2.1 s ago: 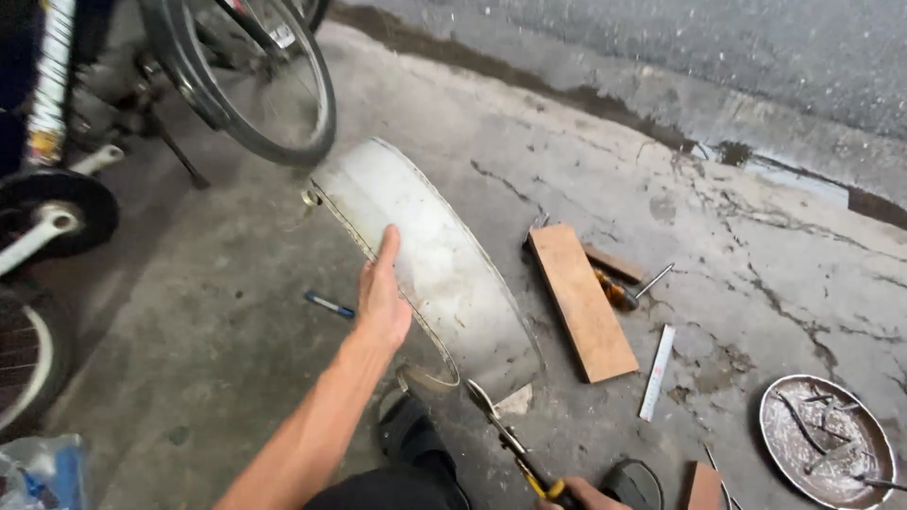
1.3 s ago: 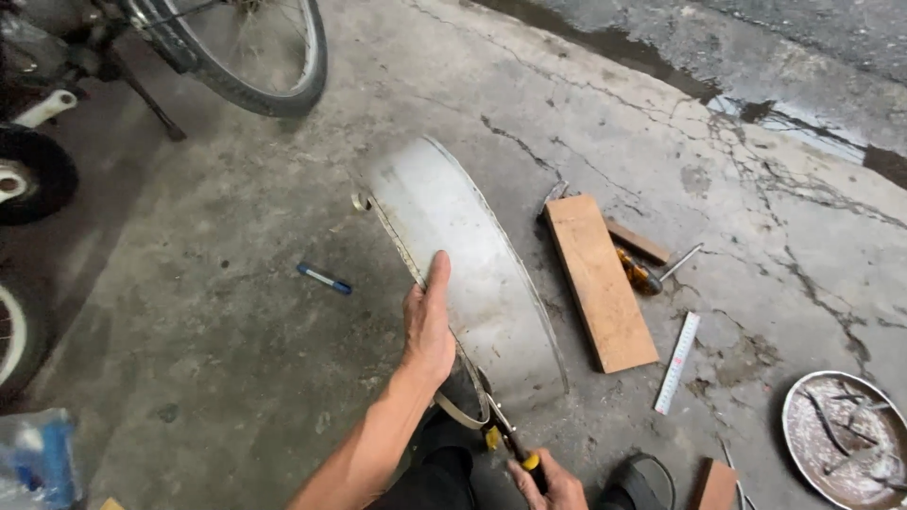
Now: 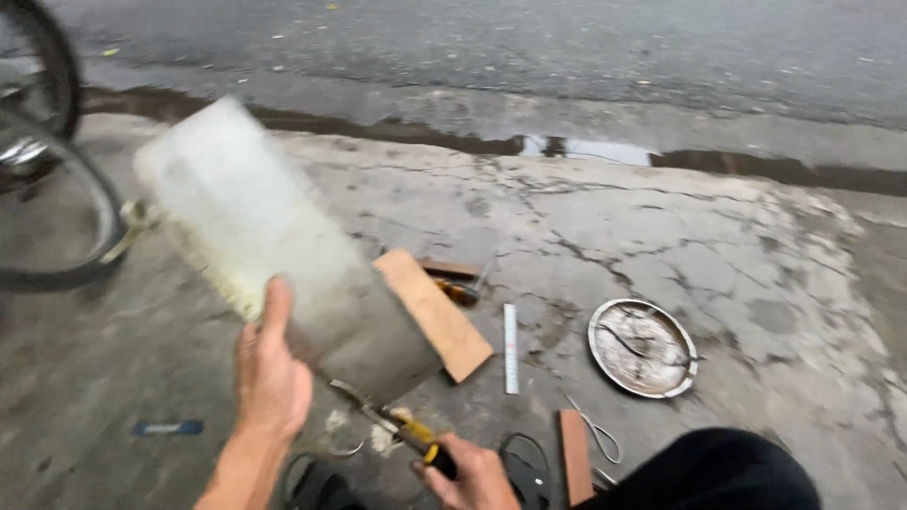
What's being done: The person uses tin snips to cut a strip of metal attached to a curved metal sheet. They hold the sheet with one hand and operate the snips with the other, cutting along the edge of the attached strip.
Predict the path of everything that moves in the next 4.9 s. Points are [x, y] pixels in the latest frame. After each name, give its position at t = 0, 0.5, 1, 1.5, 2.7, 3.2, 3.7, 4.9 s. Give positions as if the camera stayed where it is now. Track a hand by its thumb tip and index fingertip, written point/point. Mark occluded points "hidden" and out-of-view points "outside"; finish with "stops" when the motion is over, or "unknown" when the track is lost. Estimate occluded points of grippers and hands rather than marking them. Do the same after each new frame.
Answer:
curved metal sheet: [283, 255] [301, 324] [304, 346] [344, 404] [342, 387] stops
yellow-and-black tin snips: [397, 425] [394, 454] [383, 470] outside outside [388, 505] [410, 506] outside
left hand: [276, 284]/[303, 297] [275, 331]/[277, 342] [253, 329]/[253, 353] [283, 386]/[282, 404] outside [361, 502]/[384, 496] [366, 507]/[371, 504] outside/[328, 491]
right hand: [417, 465]/[430, 449] [410, 490]/[421, 475] [404, 508]/[423, 497] outside outside outside outside outside

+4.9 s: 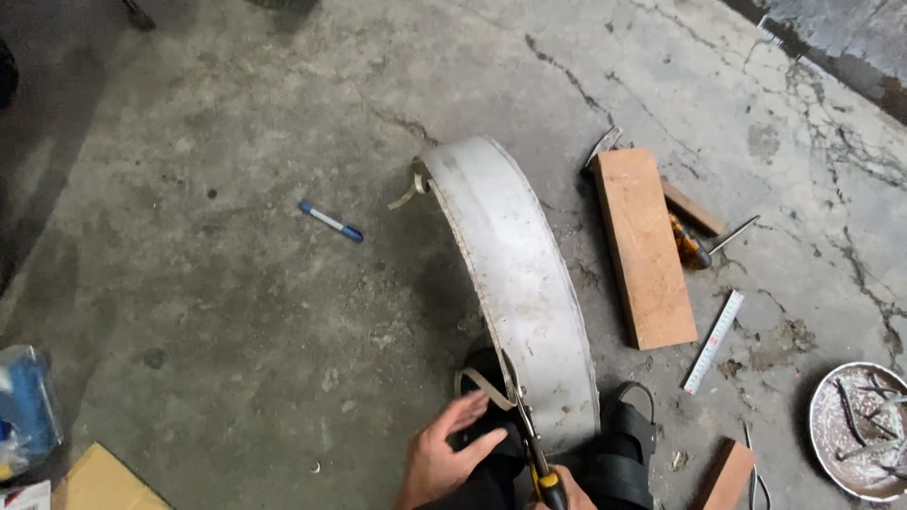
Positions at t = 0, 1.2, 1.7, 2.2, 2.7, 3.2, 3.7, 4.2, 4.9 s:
left hand: [503, 434]/[489, 397] [503, 400]/[503, 397] [508, 404]/[505, 399] [501, 396]/[499, 400] [505, 398]/[500, 403] [502, 394]/[498, 405] [500, 382]/[498, 398] [498, 380]/[498, 394] [489, 371]/[495, 383]

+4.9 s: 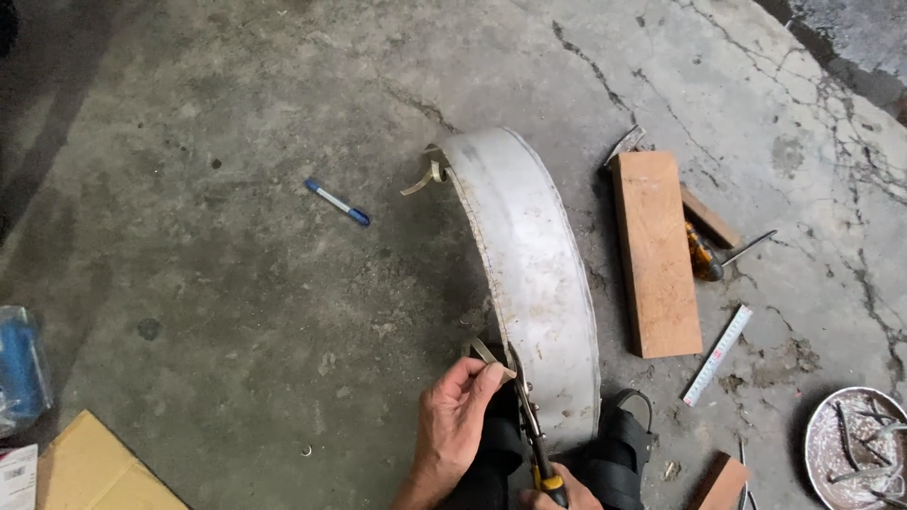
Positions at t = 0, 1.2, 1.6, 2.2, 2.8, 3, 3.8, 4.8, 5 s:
left hand: [495, 369]/[500, 381] [509, 360]/[505, 365] [507, 368]/[506, 380] [499, 363]/[503, 372] [489, 354]/[497, 367] [498, 358]/[504, 368] [486, 330]/[497, 341] [501, 357]/[502, 361] [498, 359]/[501, 363]
right hand: [519, 490]/[525, 472] [528, 490]/[537, 482] [516, 488]/[527, 460] [535, 490]/[521, 467] [516, 432]/[507, 417] [549, 471]/[535, 454] [537, 417]/[535, 405] [513, 466]/[520, 429] [509, 466]/[525, 430]

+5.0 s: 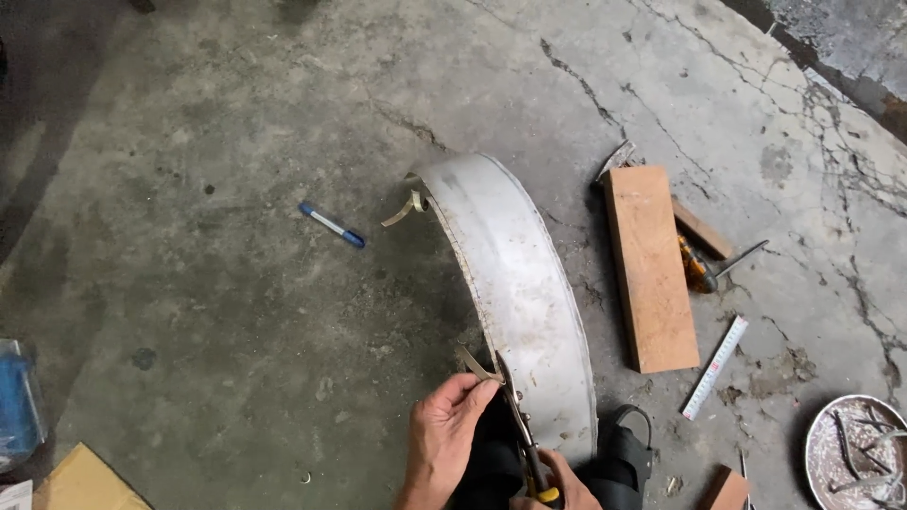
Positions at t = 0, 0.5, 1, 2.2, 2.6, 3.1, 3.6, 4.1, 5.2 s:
curved metal sheet: [523, 297] [517, 292] [513, 291] [500, 295] stops
left hand: [491, 386]/[495, 389] [484, 384]/[493, 385] [482, 383]/[491, 386] [470, 385]/[480, 387] [467, 385]/[479, 386] [473, 386]/[482, 387] [472, 384]/[482, 384] [474, 388]/[483, 391] [462, 373]/[472, 371]
right hand: [507, 491]/[523, 452] [520, 487]/[518, 459] [519, 483]/[522, 460] [513, 489]/[521, 474] [539, 489]/[527, 453] [520, 486]/[521, 467] [528, 489]/[522, 481] [546, 492]/[532, 469] [519, 498]/[527, 483]

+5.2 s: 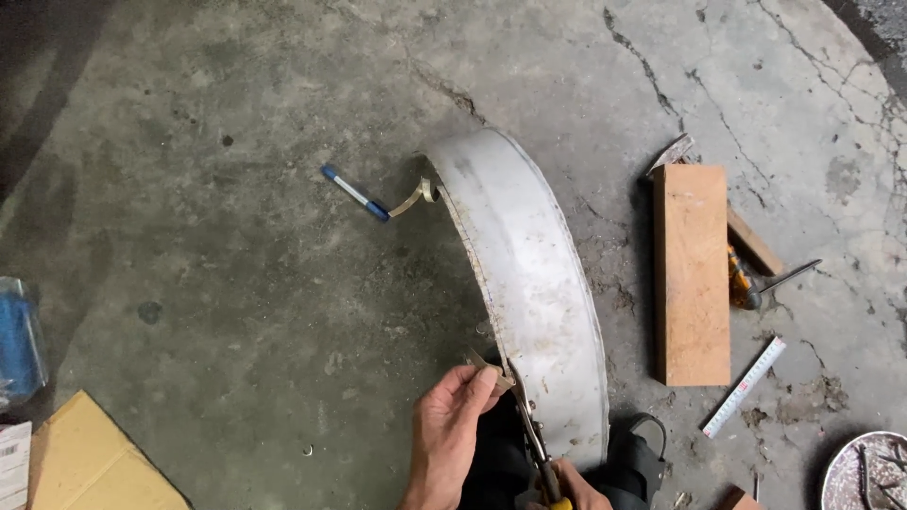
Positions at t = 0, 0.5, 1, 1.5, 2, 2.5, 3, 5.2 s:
curved metal sheet: [536, 288] [535, 287] [535, 285] [535, 285] [540, 298] [536, 319] [543, 319] [540, 298]
left hand: [489, 372]/[498, 371] [492, 367]/[499, 374] [492, 366]/[498, 378] [487, 363]/[497, 368] [482, 346]/[493, 355] [447, 441]/[434, 420] [502, 425]/[474, 337] [502, 378]/[475, 341]
right hand: [527, 500]/[537, 485] [543, 482]/[528, 456] [522, 495]/[530, 464] [537, 494]/[540, 488] [522, 487]/[531, 486] [505, 492]/[517, 491] [515, 490]/[520, 486] unknown

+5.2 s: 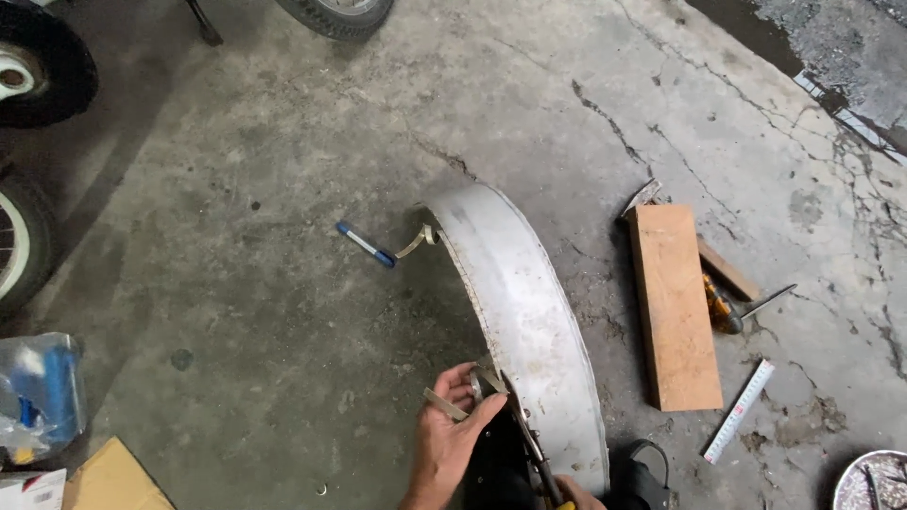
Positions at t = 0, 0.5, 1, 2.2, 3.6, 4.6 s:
curved metal sheet: [527, 323] [528, 323] [522, 316] [518, 307] [512, 297] [507, 297]
left hand: [498, 397]/[474, 367] [414, 309]/[404, 302] [468, 276]/[463, 290] [468, 272]/[462, 285] [469, 271]/[458, 285] [464, 275]/[454, 287]

